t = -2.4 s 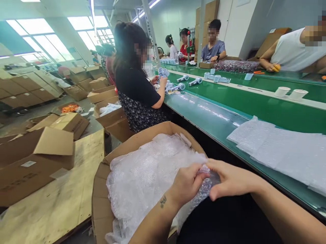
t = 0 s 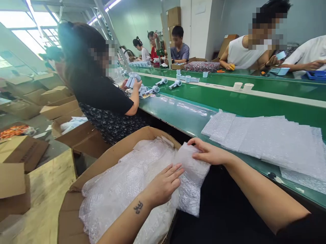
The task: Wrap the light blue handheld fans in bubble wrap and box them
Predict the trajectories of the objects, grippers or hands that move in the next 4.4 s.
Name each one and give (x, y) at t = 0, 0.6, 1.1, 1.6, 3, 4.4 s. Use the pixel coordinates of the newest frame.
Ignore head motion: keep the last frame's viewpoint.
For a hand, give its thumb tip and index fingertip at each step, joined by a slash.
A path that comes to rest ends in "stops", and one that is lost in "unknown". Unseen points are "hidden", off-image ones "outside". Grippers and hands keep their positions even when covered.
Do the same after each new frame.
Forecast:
bunch of bubble wrap bags: (191, 176) (197, 174) (188, 172) (197, 194) (204, 180) (273, 199)
left hand: (171, 186)/(179, 193) (162, 154)/(161, 151) (142, 145)/(143, 140) (180, 186)/(176, 201) unknown
right hand: (192, 158)/(188, 147) (206, 167)/(200, 167) (190, 159)/(187, 158) (200, 134)/(185, 159) (208, 168)/(200, 168) (274, 156)/(249, 174)

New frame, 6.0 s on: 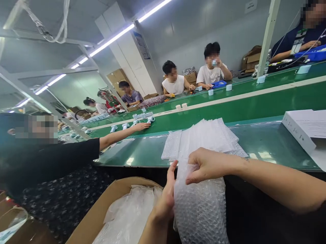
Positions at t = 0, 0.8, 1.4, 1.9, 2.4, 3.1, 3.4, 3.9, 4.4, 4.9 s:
spread pile of bubble wrap bags: (204, 139) (204, 139) (189, 143) (198, 138) stops
bunch of bubble wrap bags: (200, 200) (168, 143) (174, 143) (170, 143) (161, 152) stops
bunch of bubble wrap bags: hidden hidden hidden hidden hidden (134, 223) (152, 201) (152, 194) (148, 227) (156, 234)
left hand: (169, 196)/(174, 162) (169, 136)/(162, 130) (174, 139)/(170, 136) (161, 137)/(161, 136) (152, 243)/(142, 243) outside (138, 233)/(136, 235) (128, 230)/(126, 221) outside (120, 237)/(117, 234)
right hand: (189, 183)/(201, 176) (173, 147)/(173, 141) (199, 133)/(209, 126) (168, 151)/(168, 137) (148, 236)/(142, 226) (134, 200)/(140, 201) (151, 187)/(151, 177) (147, 189)/(151, 190) (153, 216)/(154, 212) (151, 216)/(147, 206)

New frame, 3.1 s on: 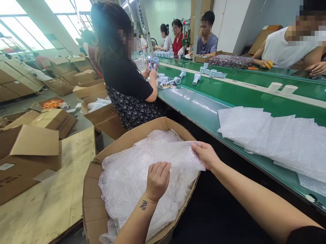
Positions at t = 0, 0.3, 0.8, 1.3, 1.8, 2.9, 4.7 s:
bunch of bubble wrap bags: (179, 155) (203, 156) (210, 152) (202, 173) (203, 182) (204, 171) (212, 167)
left hand: (167, 171)/(171, 166) (169, 159)/(165, 158) (181, 158)/(179, 151) (183, 179)/(180, 176) (156, 150)/(154, 147) (181, 199)/(188, 212) (189, 167)/(199, 162)
right hand: (192, 143)/(190, 146) (210, 146)/(211, 138) (210, 145)/(207, 148) (219, 174)/(209, 168) (203, 167)/(199, 156) (206, 154)/(208, 151) unknown

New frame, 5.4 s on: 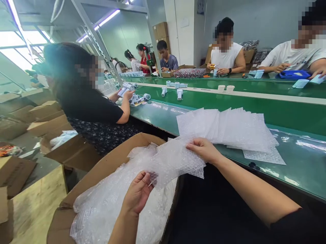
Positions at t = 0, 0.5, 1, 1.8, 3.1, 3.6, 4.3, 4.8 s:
spread pile of bubble wrap bags: (230, 130) (230, 130) (230, 130) (208, 128) (271, 146) (260, 138) stops
bunch of bubble wrap bags: (179, 159) (182, 183) (197, 170) (184, 122) (239, 131) (231, 132) stops
bubble wrap bag: hidden hidden hidden hidden hidden hidden (151, 165) (174, 161)
left hand: (150, 173)/(149, 174) (197, 166)/(194, 160) (197, 165)/(188, 131) (198, 116)/(195, 113) (218, 107)/(216, 108) (156, 181)/(148, 177) (139, 177)/(145, 180) (162, 181)/(161, 180)
right hand: (185, 147)/(191, 152) (199, 138)/(190, 162) (202, 157)/(196, 154) (245, 129)/(258, 123) (247, 149)/(255, 129) (178, 189)/(173, 183) (157, 152)/(160, 153) (178, 141)/(182, 146)

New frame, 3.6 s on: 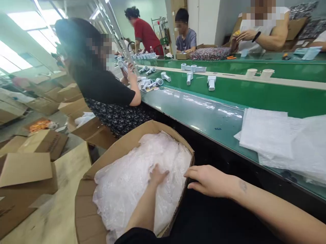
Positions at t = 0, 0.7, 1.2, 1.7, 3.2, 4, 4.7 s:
bubble wrap bag: hidden (163, 156) (189, 156) (216, 179) (233, 192) (245, 208) (251, 195)
bubble wrap bag: hidden hidden hidden (170, 157) (237, 187) (254, 216) (262, 200)
left hand: (165, 169)/(158, 164) (150, 167)/(155, 170) (172, 174)/(171, 172) (176, 155)/(171, 154) (238, 178)/(225, 174) (259, 178)/(245, 164) (223, 188)/(206, 143)
right hand: (190, 186)/(184, 178) (169, 144)/(172, 145) (195, 136)/(199, 141) (203, 165)/(205, 165) (252, 155)/(246, 159) (279, 198)/(272, 189) (262, 177)/(252, 169)

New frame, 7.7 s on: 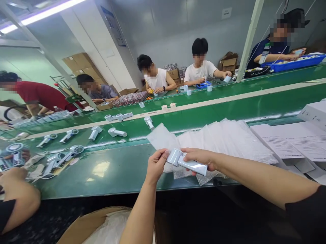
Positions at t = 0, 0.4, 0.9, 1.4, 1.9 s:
light blue handheld fan: (186, 162) (188, 159) (190, 159) (184, 145) (210, 115)
bubble wrap bag: (184, 156) (184, 156) (184, 156) (184, 156) (133, 177)
bubble wrap bag: (163, 140) (161, 139) (163, 143) (166, 140) (185, 110)
left hand: (167, 152)/(169, 152) (167, 159)/(168, 155) (177, 151)/(180, 147) (166, 152)/(164, 146) (145, 169)/(143, 161)
right hand: (184, 161)/(178, 154) (186, 156)/(183, 151) (182, 155)/(180, 147) (181, 141)/(179, 141) (204, 111)/(200, 111)

